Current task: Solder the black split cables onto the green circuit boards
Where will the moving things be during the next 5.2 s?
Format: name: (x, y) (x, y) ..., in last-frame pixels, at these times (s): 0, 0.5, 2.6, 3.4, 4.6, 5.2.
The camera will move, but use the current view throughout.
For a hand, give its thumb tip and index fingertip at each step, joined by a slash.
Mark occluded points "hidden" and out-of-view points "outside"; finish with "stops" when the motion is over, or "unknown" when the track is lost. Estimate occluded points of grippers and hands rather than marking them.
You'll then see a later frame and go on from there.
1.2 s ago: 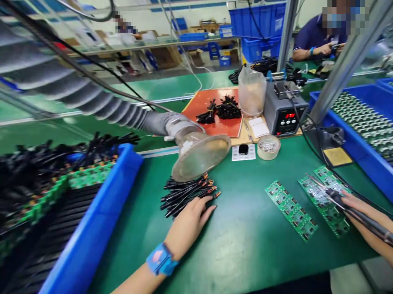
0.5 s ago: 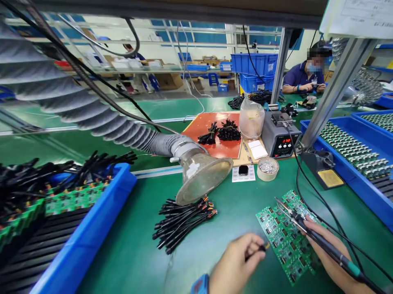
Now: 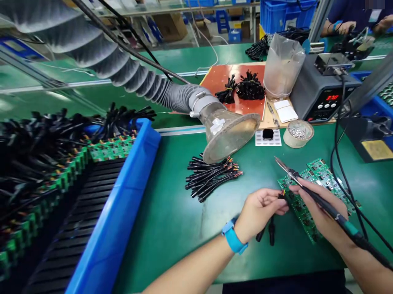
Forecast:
soldering iron: (321, 202) (312, 201) (318, 236) (309, 235) hidden (314, 241)
black split cable: (272, 217) (279, 217) (264, 208) stops
left hand: (290, 203)/(283, 197) (292, 205)/(285, 202) (269, 209)/(272, 203) (268, 210)/(269, 205) (268, 209)/(271, 204) (271, 212)/(271, 204)
right hand: (301, 194)/(298, 181) (292, 200)/(294, 185) (320, 247)/(315, 240) (314, 239)/(300, 226) unknown

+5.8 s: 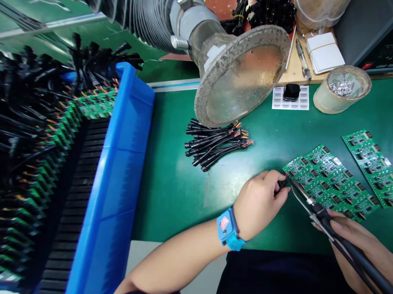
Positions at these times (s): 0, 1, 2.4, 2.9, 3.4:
right hand: (336, 237)/(322, 222) (334, 233)/(326, 226) (333, 249)/(325, 232) unknown

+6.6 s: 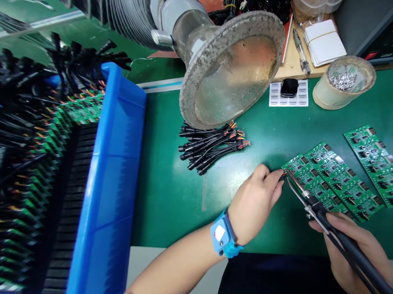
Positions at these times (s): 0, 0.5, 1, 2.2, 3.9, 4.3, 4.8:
soldering iron: (325, 221) (329, 206) (338, 188) (351, 204) (343, 234) (335, 230) (333, 229)
black split cable: (281, 178) (279, 176) (241, 186) stops
black split cable: hidden hidden (222, 149) (298, 221) (283, 186) (284, 184) (286, 183)
left hand: (280, 184)/(283, 173) (281, 183)/(281, 170) (225, 152)/(226, 151) (322, 215)/(307, 208) (290, 190)/(289, 181) stops
right hand: (323, 234)/(323, 220) (324, 221)/(329, 205) (332, 201)/(334, 186) (315, 197)/(323, 174) (338, 249)/(339, 239) (334, 246)/(325, 233) (331, 247)/(325, 231)

